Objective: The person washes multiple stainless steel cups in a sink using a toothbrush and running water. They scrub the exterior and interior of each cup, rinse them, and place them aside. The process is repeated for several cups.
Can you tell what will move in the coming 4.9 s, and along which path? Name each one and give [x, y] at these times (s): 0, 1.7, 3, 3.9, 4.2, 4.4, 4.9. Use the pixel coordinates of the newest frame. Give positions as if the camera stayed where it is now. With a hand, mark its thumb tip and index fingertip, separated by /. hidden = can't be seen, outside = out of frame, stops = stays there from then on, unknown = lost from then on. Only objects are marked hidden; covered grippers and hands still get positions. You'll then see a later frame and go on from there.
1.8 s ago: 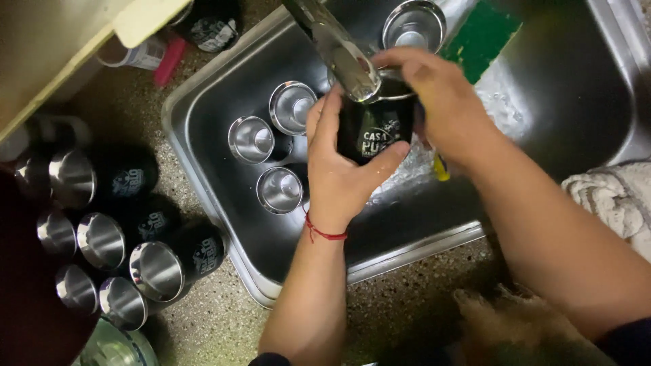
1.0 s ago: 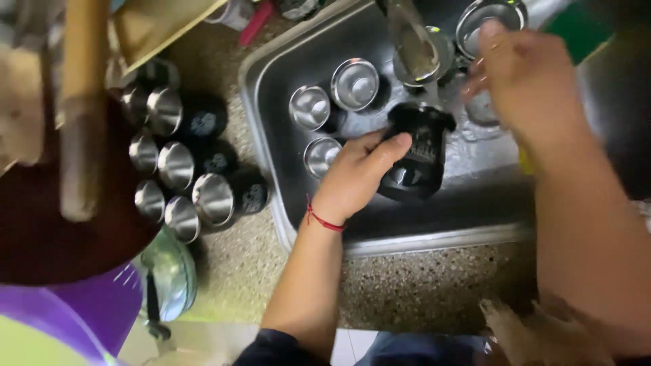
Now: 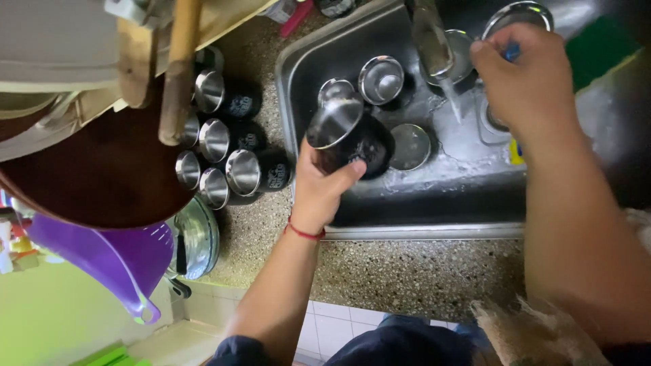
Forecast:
black steel cup with white logo: [351, 139] hidden [235, 61] stops
black steel cup with white logo: [336, 5] [336, 5] hidden [333, 106] [338, 108] [340, 107] [329, 107]
blue and yellow toothbrush: [514, 97] [510, 85] [389, 120] [391, 120] [394, 126] [390, 125] [393, 113]
left hand: [362, 163]/[335, 122] [297, 36]/[257, 22] [334, 116]/[333, 106] [333, 117]/[338, 110] [337, 116]/[342, 110] [337, 118]/[343, 111] [335, 117]/[337, 109]
right hand: [479, 44]/[487, 58] [494, 59]/[480, 51] [394, 127]/[389, 118] [380, 121]/[382, 116] [387, 117]/[389, 116] [381, 121]/[382, 121] [389, 110]/[390, 117]

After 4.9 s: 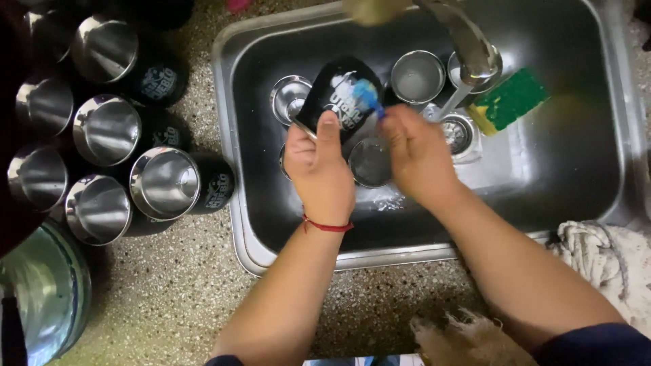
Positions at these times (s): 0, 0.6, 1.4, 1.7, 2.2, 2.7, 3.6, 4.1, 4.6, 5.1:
black steel cup with white logo: [337, 102] [336, 102] [342, 94] [336, 99] [330, 94] [334, 99] [361, 108] [337, 138] [360, 120] [328, 118]
blue and yellow toothbrush: [389, 124] [374, 140] [391, 120] [377, 135] [375, 132] [378, 128] [391, 131] [399, 132] [410, 141] [395, 144]
left hand: [324, 119]/[324, 110] [330, 121]/[328, 117] [341, 125]/[335, 136] [318, 119]/[323, 128] [313, 115]/[317, 113] [319, 120]/[322, 131] [342, 128]/[344, 145] [304, 117]/[301, 154] [336, 129]/[280, 97] [319, 115]/[314, 94]
right hand: [388, 119]/[380, 129] [375, 131]/[373, 136] [391, 116]/[377, 129] [374, 130]/[370, 138] [377, 127]/[374, 137] [379, 123]/[375, 139] [387, 137]/[390, 158] [395, 139]/[388, 114] [376, 160]/[384, 108] [400, 149]/[401, 121]

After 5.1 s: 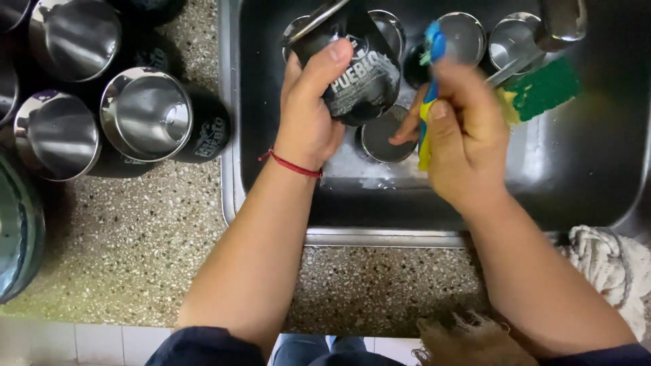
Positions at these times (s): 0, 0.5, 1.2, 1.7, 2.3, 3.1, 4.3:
blue and yellow toothbrush: [429, 100] [523, 131] [451, 63] [448, 63] [423, 79] [419, 81] [425, 69]
left hand: [343, 52]/[337, 28] [349, 50]/[337, 30] [363, 73]/[336, 18] [368, 97]/[331, 23] [364, 98]/[332, 37] [374, 84]/[338, 46] [380, 69]/[314, 38]
right hand: [433, 107]/[443, 71] [453, 130]/[445, 105] outside [501, 9]/[461, 28] [455, 28]/[425, 57] [453, 40]/[423, 72] [465, 33]/[432, 63]

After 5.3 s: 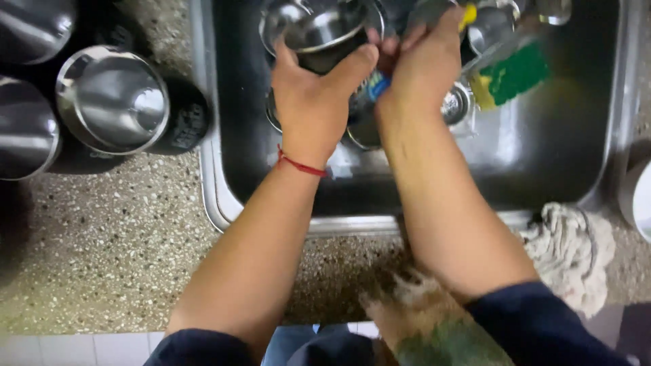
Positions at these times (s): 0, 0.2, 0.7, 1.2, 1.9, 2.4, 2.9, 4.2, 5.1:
black steel cup with white logo: [336, 49] [333, 52] [344, 55] [353, 63] [350, 51] [342, 47] [332, 39] [343, 40] [340, 46]
blue and yellow toothbrush: [417, 53] [413, 53] [410, 49] [423, 48] [426, 48] [418, 51] [419, 41] [402, 53] [405, 59]
left hand: [366, 46]/[333, 24] [361, 43]/[337, 24] [373, 60]/[352, 27] [383, 67]/[373, 31] [384, 63]/[352, 25] [380, 56]/[335, 20] [379, 48]/[310, 4] [381, 52]/[331, 13] [383, 47]/[305, 10]
right hand: [459, 11]/[415, 39] [451, 12]/[422, 32] [439, 3]/[415, 26] [452, 5]/[424, 30] [462, 7]/[432, 40] [454, 8]/[426, 38] [458, 0]/[427, 33] [438, 7]/[422, 25] [446, 5]/[423, 39]

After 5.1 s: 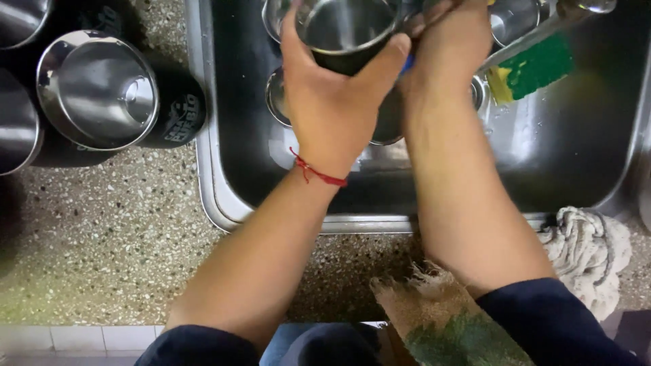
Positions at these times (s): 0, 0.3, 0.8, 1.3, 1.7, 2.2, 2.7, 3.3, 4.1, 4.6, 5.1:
black steel cup with white logo: [348, 36] [347, 35] [344, 34] [334, 27] [366, 59] [354, 40] [357, 38] [451, 46] [523, 39] [489, 25] [506, 44]
blue and yellow toothbrush: [419, 51] [420, 53] [436, 45] [403, 50] [412, 67] [405, 56] [413, 62] [566, 54] [588, 66] [561, 62] [573, 25]
left hand: [396, 38]/outside [389, 32]/outside [390, 35]/outside [383, 38]/outside [391, 68]/[381, 26] [394, 51]/outside [395, 30]/outside [470, 50]/[427, 6] [539, 22]/outside [535, 36]/outside [521, 100]/outside
right hand: outside/[440, 29] outside/[432, 35] [428, 18]/[423, 12] [428, 13]/[427, 26] outside/[433, 19] outside/[437, 22] outside/[429, 20] outside/[580, 33] [567, 42]/[564, 20] [547, 21]/[516, 6] outside/[534, 1]

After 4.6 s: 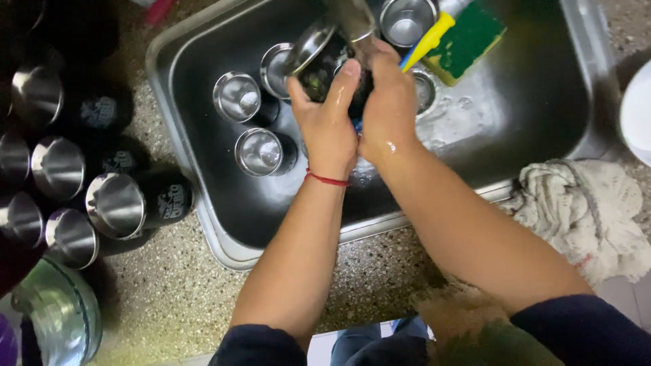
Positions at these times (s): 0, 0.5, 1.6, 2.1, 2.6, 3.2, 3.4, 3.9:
black steel cup with white logo: [331, 66] [356, 70] [314, 90] [267, 87] outside outside outside hidden
blue and yellow toothbrush: [407, 63] [404, 32] [425, 41] [464, 28] [489, 19] [481, 9] [480, 8] [499, 21]
left hand: [356, 64]/[331, 46] [387, 104]/[327, 35] [327, 128]/[304, 71] [213, 77]/[277, 82] outside outside outside [329, 170]/[350, 118]
right hand: [369, 45]/[350, 41] [380, 20]/[367, 28] [402, 21]/[392, 31] outside/[427, 4] outside outside outside outside

